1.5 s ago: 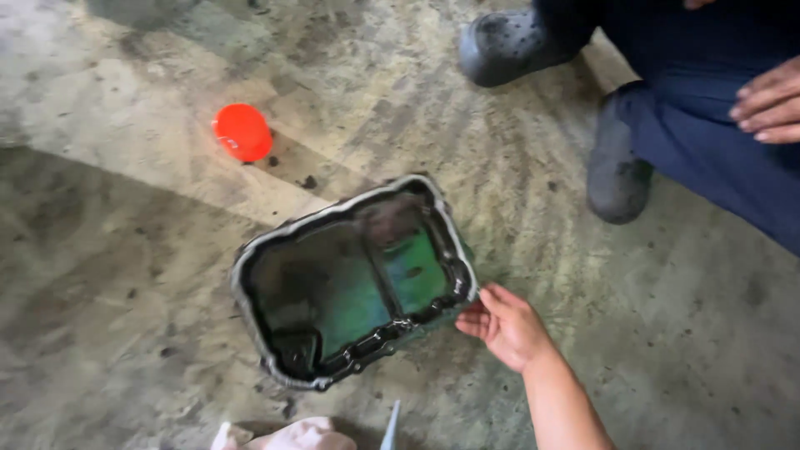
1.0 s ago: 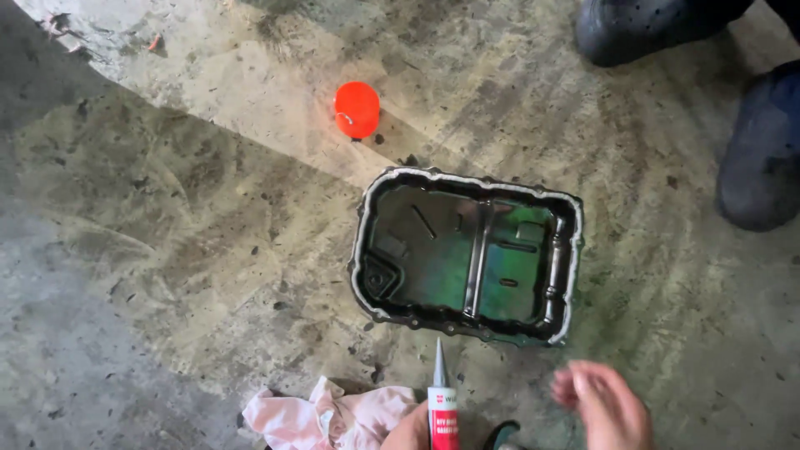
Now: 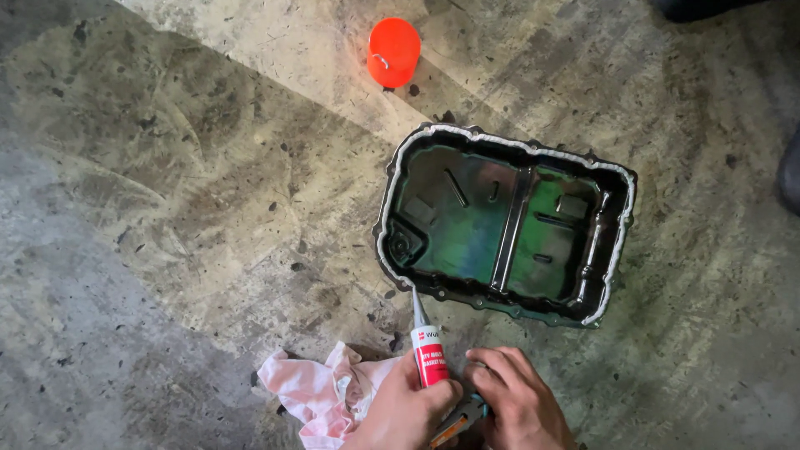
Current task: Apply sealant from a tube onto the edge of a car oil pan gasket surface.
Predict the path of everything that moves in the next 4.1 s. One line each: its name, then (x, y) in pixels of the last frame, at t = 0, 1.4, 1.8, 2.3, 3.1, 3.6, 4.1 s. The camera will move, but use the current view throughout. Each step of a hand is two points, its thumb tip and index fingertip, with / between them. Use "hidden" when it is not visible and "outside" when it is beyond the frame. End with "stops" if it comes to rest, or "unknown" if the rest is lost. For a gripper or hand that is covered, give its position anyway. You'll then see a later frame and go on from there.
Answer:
red and white sealant tube: (430, 357) (435, 361) (436, 360) (439, 360) (444, 360) stops
orange and teal pliers: (460, 419) (465, 424) (466, 425) (470, 425) (473, 425) stops
left hand: (456, 389)/(451, 366) (462, 392)/(453, 380) (463, 391)/(456, 372) (465, 389)/(459, 375) (471, 392)/(464, 378) (472, 390)/(467, 377) (477, 394)/(472, 378)
right hand: (490, 407)/(472, 372) (495, 414)/(476, 379) (495, 408)/(478, 378) (504, 408)/(481, 379) (508, 412)/(484, 381) (509, 416)/(484, 380) (514, 416)/(488, 382)

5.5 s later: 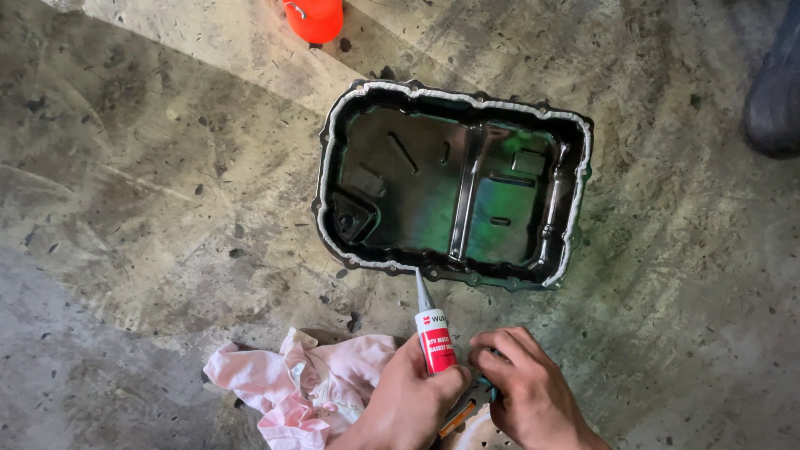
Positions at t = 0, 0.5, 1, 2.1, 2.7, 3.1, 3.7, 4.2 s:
red and white sealant tube: (435, 341) (440, 342) (444, 342) (448, 342) (452, 345) (455, 346) (460, 347) (464, 348)
orange and teal pliers: (468, 406) (472, 406) (476, 407) (481, 406) (486, 409) (489, 410) (494, 410) (497, 413)
left hand: (468, 372)/(461, 352) (471, 375)/(463, 355) (472, 376)/(465, 355) (474, 379)/(469, 361) (482, 381)/(473, 361) (482, 382)/(477, 355) (490, 384)/(483, 360) (492, 386)/(484, 364)
right hand: (502, 391)/(474, 360) (506, 392)/(480, 362) (509, 399)/(483, 364) (506, 401)/(488, 364) (513, 404)/(493, 370) (512, 407)/(494, 371) (522, 408)/(498, 370) (524, 410)/(502, 373)

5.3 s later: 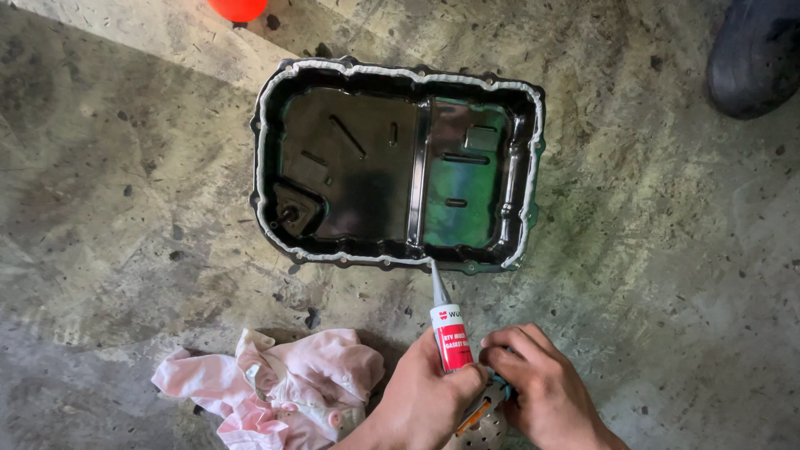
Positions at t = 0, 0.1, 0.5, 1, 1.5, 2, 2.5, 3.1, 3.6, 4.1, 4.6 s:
red and white sealant tube: (451, 337) (451, 337) (455, 339) (458, 339) (462, 340) (469, 341) (473, 340) (476, 340) (477, 341) (480, 342) (485, 342)
orange and teal pliers: (486, 400) (486, 401) (489, 403) (492, 405) (495, 406) (502, 406) (504, 405) (507, 405) (508, 407) stops
left hand: (478, 375)/(473, 350) (480, 375)/(475, 351) (481, 376)/(478, 348) (482, 378)/(479, 353) (488, 378)/(485, 352) (495, 381)/(490, 356) (499, 378)/(495, 354) (499, 378)/(497, 352) (503, 380)/(499, 353) (505, 381)/(503, 352) (510, 381)/(506, 353)
right hand: (511, 396)/(488, 357) (513, 395)/(490, 357) (514, 392)/(494, 361) (520, 398)/(497, 364) (525, 397)/(502, 367) (532, 398)/(508, 370) (533, 397)/(511, 370) (535, 396)/(513, 370) (537, 398)/(511, 369) (536, 401)/(513, 372) (541, 401)/(517, 372)

